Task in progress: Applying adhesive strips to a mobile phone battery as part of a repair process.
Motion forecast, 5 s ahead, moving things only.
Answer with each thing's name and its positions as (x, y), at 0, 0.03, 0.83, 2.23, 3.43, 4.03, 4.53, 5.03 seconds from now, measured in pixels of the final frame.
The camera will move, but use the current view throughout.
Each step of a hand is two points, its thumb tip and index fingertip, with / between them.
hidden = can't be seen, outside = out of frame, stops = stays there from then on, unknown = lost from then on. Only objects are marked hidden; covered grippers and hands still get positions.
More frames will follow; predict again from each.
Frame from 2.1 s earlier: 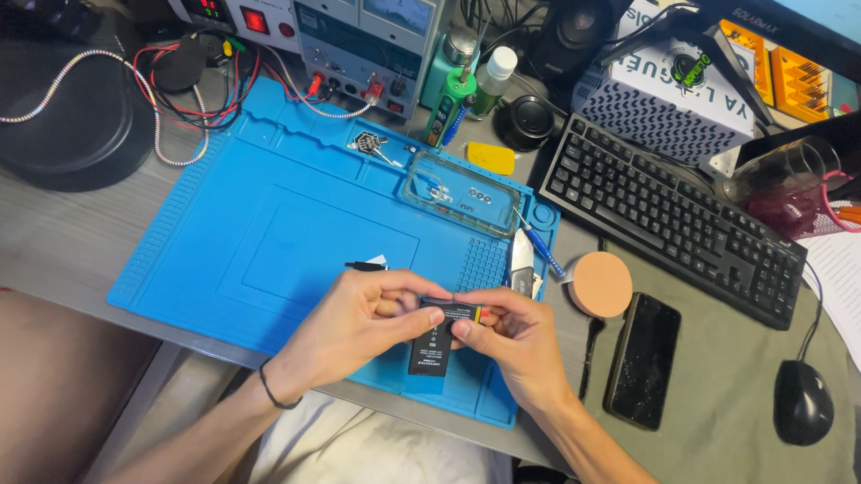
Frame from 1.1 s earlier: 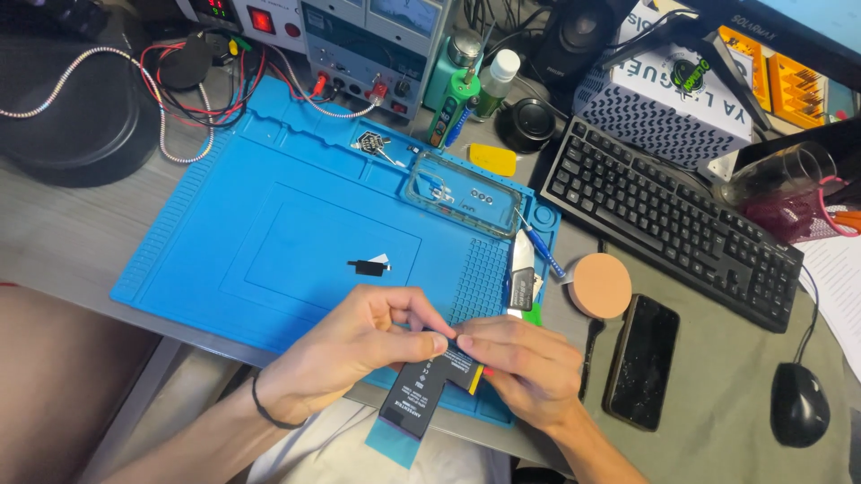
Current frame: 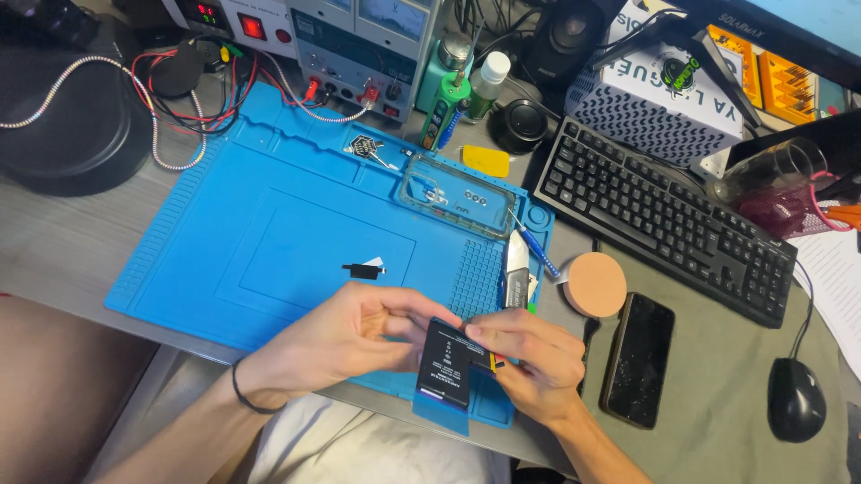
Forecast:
L-shaped black phone battery with pink adhesive backing: (448, 362) (446, 362) (453, 324) (421, 349) (425, 329) (439, 324) stops
translucent blue protective film: (440, 411) (438, 410) (478, 316) (403, 383) (386, 368) hidden hidden hidden
left hand: (425, 344)/(462, 324) (424, 344)/(461, 324) (449, 339)/(449, 326) (425, 327)/(443, 326) (429, 330)/(432, 302) (443, 337)/(445, 321) (445, 341)/(453, 319) (444, 330)/(452, 310)
right hand: (481, 346)/(471, 335) (479, 345)/(470, 336) (459, 339)/(473, 349) (464, 350)/(453, 336) (470, 327)/(461, 317) (472, 348)/(471, 321) (456, 347)/(455, 313) (448, 334)/(459, 300)

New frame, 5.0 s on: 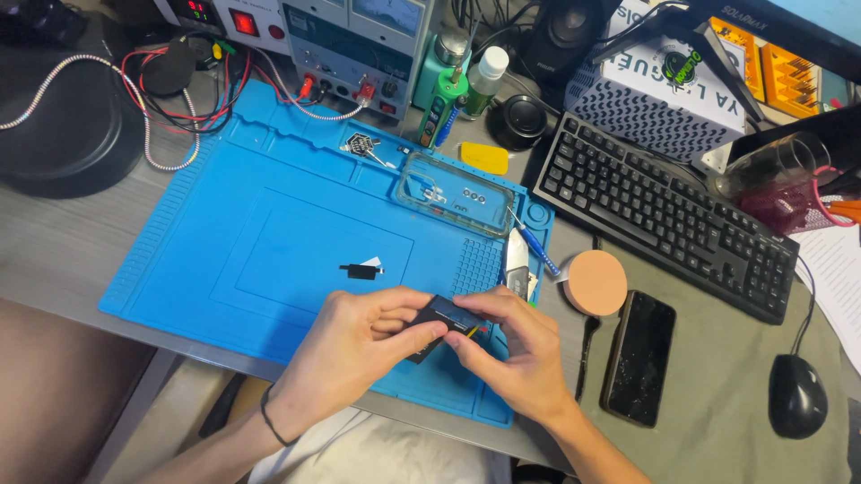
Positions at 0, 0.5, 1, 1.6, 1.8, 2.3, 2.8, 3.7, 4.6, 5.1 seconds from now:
L-shaped black phone battery with pink adhesive backing: (443, 324) (443, 321) (442, 325) (445, 328) (448, 333) (436, 334) (430, 316) (415, 295) (405, 273) (403, 270)
translucent blue protective film: hidden hidden hidden hidden (463, 321) (444, 329) (443, 310) (471, 281) (506, 262) (482, 228)
left hand: (443, 332)/(451, 312) (441, 337)/(444, 302) (442, 334)/(452, 307) (444, 332)/(454, 319) (441, 338)/(450, 324) (409, 313)/(438, 317) (419, 309)/(442, 303) (403, 292)/(401, 273) (386, 273)/(380, 259) (386, 272)/(378, 259)
right hand: (447, 335)/(458, 301) (458, 318)/(463, 301) (472, 311)/(464, 306) (483, 310)/(475, 315) (479, 321)/(476, 328) (457, 333)/(454, 339) (451, 319)/(443, 321) (505, 281)/(500, 286) (558, 261)/(553, 264) (536, 252)/(539, 219)

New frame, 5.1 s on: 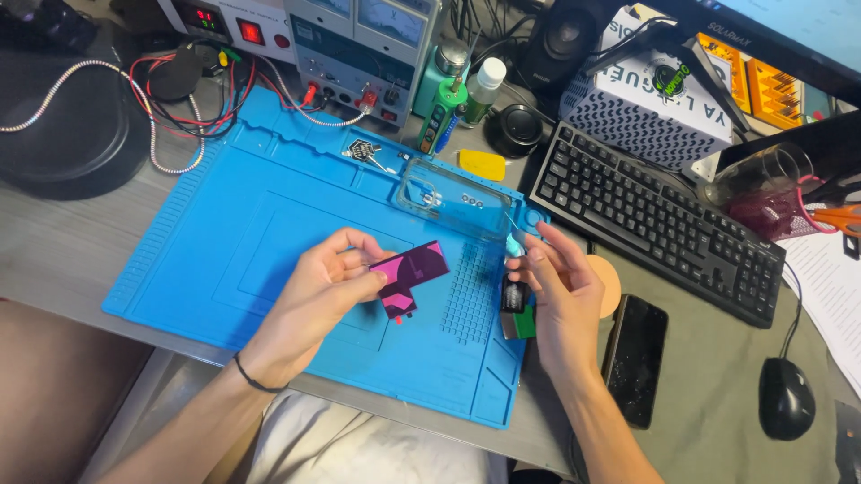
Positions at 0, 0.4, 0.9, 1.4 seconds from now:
translucent blue protective film: (482, 231) (466, 210) stops
left hand: (388, 273)/(380, 260) (390, 270)/(382, 261) (388, 279)/(407, 265) (402, 317)/(437, 260)
right hand: (534, 255)/(537, 223) (503, 266)/(519, 223) (511, 259)/(508, 254) (495, 267)/(495, 243)

